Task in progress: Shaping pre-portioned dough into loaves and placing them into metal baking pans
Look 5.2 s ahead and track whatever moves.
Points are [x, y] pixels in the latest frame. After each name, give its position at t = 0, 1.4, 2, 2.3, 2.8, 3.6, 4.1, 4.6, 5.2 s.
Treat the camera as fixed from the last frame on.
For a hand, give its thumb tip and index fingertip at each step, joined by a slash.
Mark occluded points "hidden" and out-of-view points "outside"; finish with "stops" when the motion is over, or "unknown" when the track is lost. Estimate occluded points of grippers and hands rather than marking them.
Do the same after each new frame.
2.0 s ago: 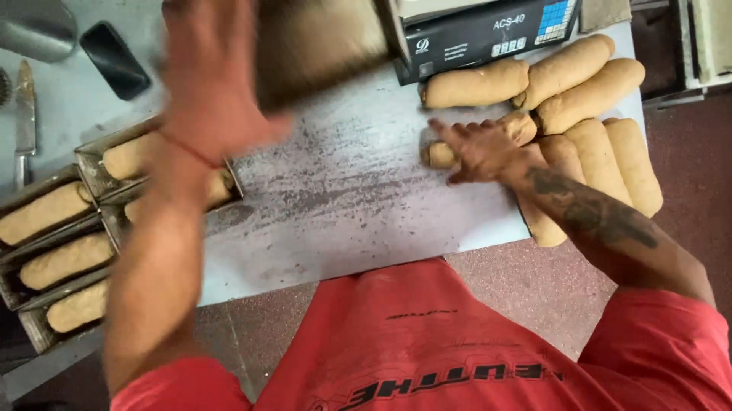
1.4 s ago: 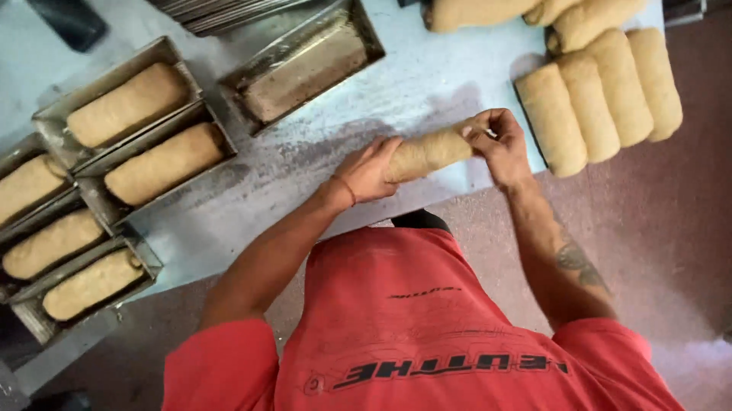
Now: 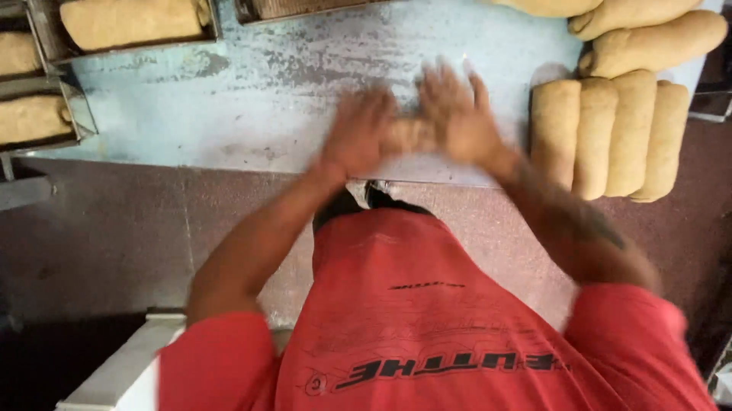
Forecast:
rolled dough loaf: [408, 135] [415, 140] [410, 136] [404, 139] outside [328, 44] [178, 87] stops
metal loaf pan: [309, 7] [309, 7] [309, 7] [309, 7] [309, 7] [329, 43] [151, 54] [183, 67] [183, 67]
rolled dough loaf: [555, 135] [555, 135] [555, 135] [555, 135] [555, 135] [555, 135] [555, 135] [544, 143] [434, 125]
left hand: [409, 147]/[401, 106] [404, 148]/[411, 110] [384, 158]/[351, 114] [376, 152]/[358, 131] outside [278, 38]/[292, 41] [175, 66]/[128, 14] [398, 159]/[407, 111] [394, 147]/[405, 105]
right hand: [419, 134]/[420, 94] [430, 137]/[411, 116] [445, 138]/[473, 103] [430, 148]/[456, 128] outside [419, 10]/[428, 25] [271, 55]/[277, 57] [513, 142]/[529, 112] [475, 137]/[482, 107]

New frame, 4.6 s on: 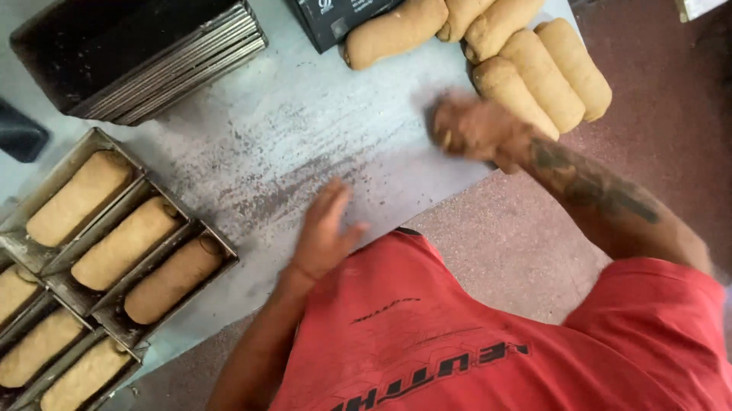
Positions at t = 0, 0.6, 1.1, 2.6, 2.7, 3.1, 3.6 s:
rolled dough loaf: [469, 131] [378, 173] [373, 188] [366, 195] [368, 197] [369, 196] [354, 182]
dark metal loaf pan: [126, 48] hidden hidden [149, 52] [162, 57] [320, 138] [320, 140]
left hand: [366, 226]/[348, 187] [360, 209]/[346, 173] [376, 202]/[360, 168] [165, 99]/[111, 94] [165, 99]/[111, 94] [319, 181]/[296, 172] [328, 199]/[294, 174]
right hand: [446, 145]/[441, 117] [414, 165]/[403, 138] [390, 200]/[365, 176] [401, 196]/[409, 158] [400, 196]/[406, 154] [401, 191]/[399, 155] [401, 182]/[402, 154]

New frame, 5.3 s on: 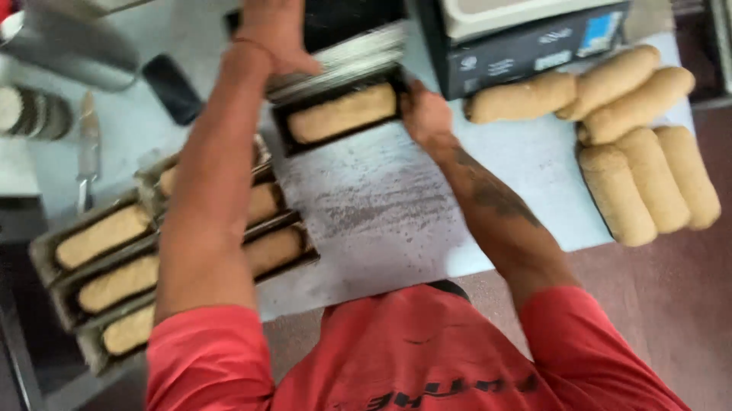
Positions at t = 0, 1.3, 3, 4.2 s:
rolled dough loaf: [522, 98] [489, 202] [486, 210] [491, 235]
right hand: [405, 98]/[409, 91] [532, 226]/[536, 214] [510, 206]/[500, 178] [520, 239]/[543, 212]

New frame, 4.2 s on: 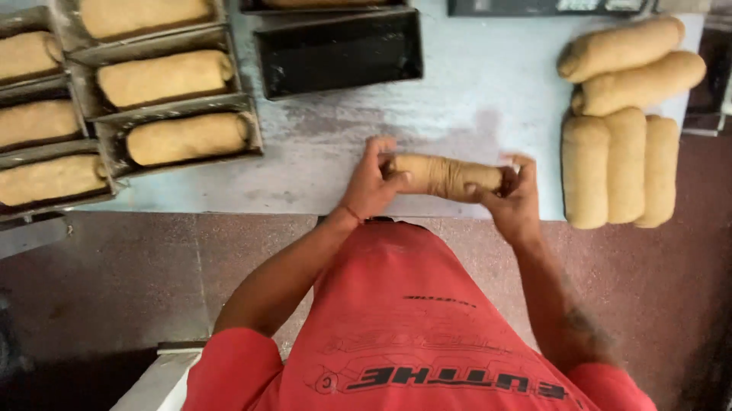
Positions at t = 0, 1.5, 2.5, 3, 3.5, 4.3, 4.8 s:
rolled dough loaf: [446, 178] [330, 43] stops
dark metal loaf pan: [337, 53] [322, 39] [330, 44] stops
rolled dough loaf: [586, 171] [586, 171] [580, 172] [561, 177] [512, 164] [525, 164] [497, 190]
left hand: [406, 170]/[388, 141] outside [368, 161]/[344, 108] [504, 210]/[520, 156] [488, 130]/[489, 125] [514, 126]/[499, 135] [489, 207]/[510, 178]
right hand: [472, 184]/[503, 161] [323, 71]/[334, 73] [550, 161]/[593, 123] [586, 184]/[622, 156] [554, 164]/[546, 162] [613, 160]/[602, 143] [508, 215]/[503, 178]

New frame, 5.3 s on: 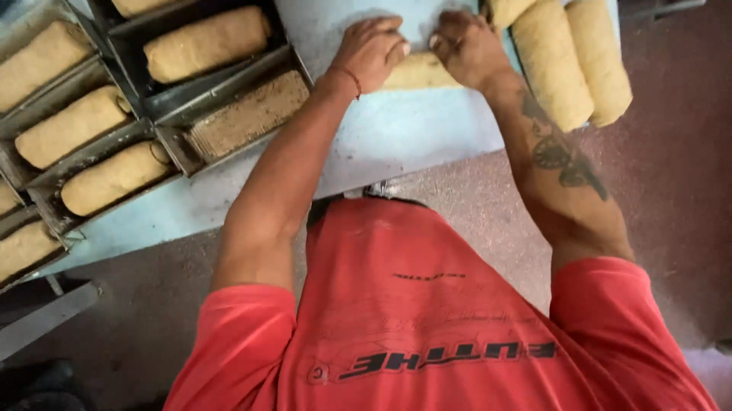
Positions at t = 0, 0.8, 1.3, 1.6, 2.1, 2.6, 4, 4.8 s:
rolled dough loaf: [419, 71] [412, 111] [412, 121] [328, 133] [221, 118] [222, 118] [126, 222] [126, 214]
metal loaf pan: [236, 114] [236, 114] [236, 114] [236, 114] [230, 113] [232, 117] [116, 227] [122, 214]
left hand: [407, 45]/[403, 45] [388, 113]/[356, 74] [386, 131]/[368, 116] [292, 148]/[267, 112] [205, 146]/[182, 123] [246, 167]/[205, 131] [134, 246]/[95, 217] unknown
right hand: [432, 37]/[436, 24] [469, 105]/[485, 74] [441, 130]/[467, 112] [363, 132]/[363, 90] [257, 102]/[262, 59] [234, 153]/[217, 119] [170, 192]/[184, 196] [510, 98]/[505, 103]

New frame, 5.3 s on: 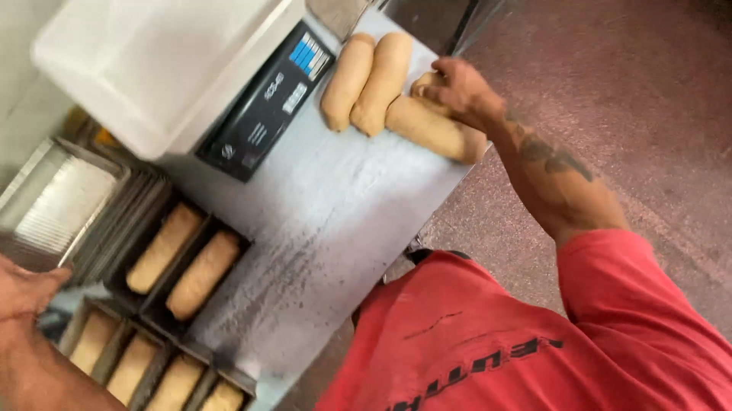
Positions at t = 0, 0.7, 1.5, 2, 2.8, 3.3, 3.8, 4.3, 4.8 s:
rolled dough loaf: [440, 97] [430, 137] [389, 212] [380, 192] [383, 195] [391, 189] [261, 292] [267, 296] [239, 291]
shiny metal loaf pan: [55, 203] [253, 302] [253, 302] [253, 302] [253, 302] [253, 302] [253, 302] [257, 304] [228, 298]
left hand: [78, 265]/[39, 276] [355, 270]/[301, 240] [404, 227]/[373, 196] [376, 218]/[364, 195] [368, 229]/[323, 223] [368, 235]/[344, 238] [239, 346]/[223, 351] [266, 332]/[236, 343] [138, 261]/[113, 257]
right hand: [422, 92]/[431, 70] [423, 134]/[430, 112] [397, 222]/[369, 207] [388, 200]/[365, 195] [392, 190]/[390, 154] [398, 195]/[399, 167] [250, 294]/[243, 283] [286, 307]/[254, 312] [250, 305]/[231, 308]

